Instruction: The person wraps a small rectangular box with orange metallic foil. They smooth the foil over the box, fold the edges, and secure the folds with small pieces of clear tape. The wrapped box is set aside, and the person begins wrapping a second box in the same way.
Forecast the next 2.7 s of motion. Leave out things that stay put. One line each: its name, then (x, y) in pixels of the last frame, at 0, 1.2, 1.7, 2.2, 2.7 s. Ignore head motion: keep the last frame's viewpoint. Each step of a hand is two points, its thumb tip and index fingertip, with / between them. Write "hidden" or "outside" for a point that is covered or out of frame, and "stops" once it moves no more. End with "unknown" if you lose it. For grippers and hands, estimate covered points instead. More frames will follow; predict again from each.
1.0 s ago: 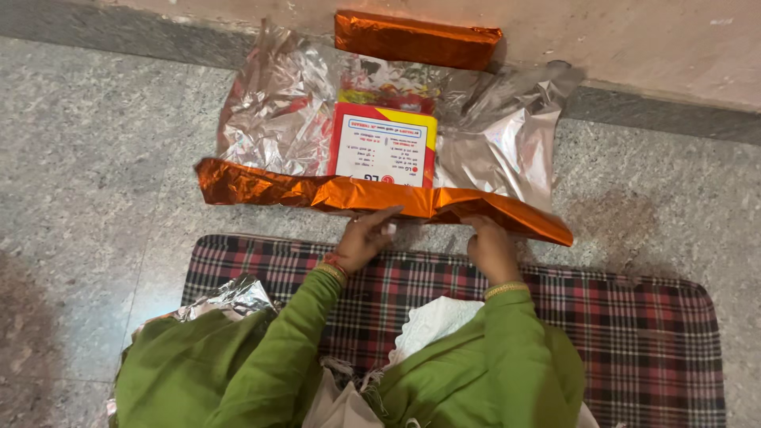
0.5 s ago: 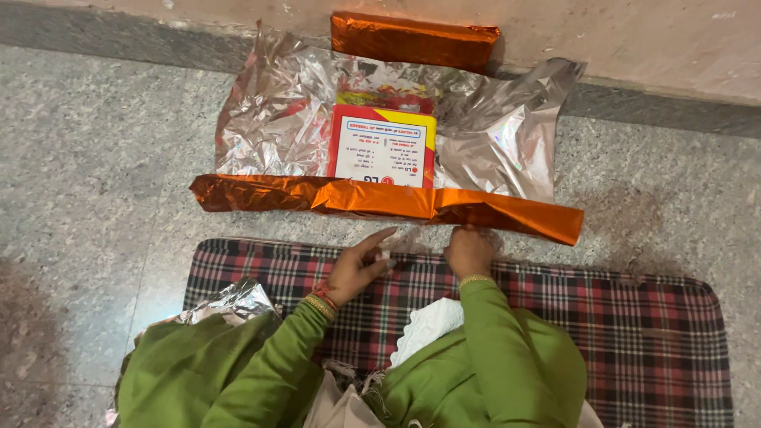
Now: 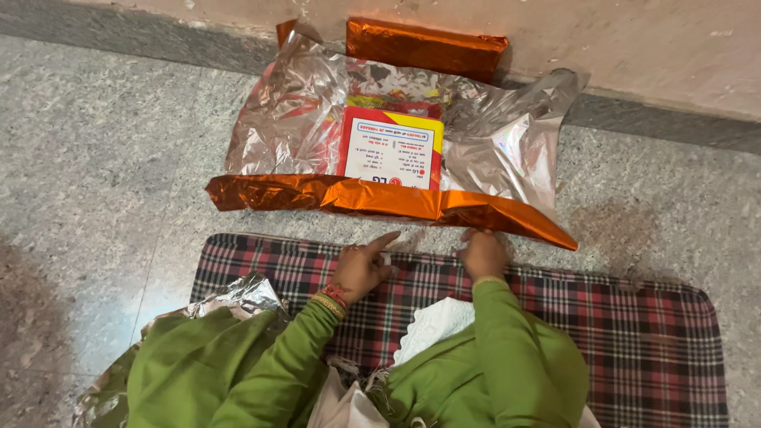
right hand: (459, 255)/(464, 240) (458, 250)/(460, 235) (455, 243)/(458, 232) (423, 250)/(428, 243) (413, 251)/(414, 244)

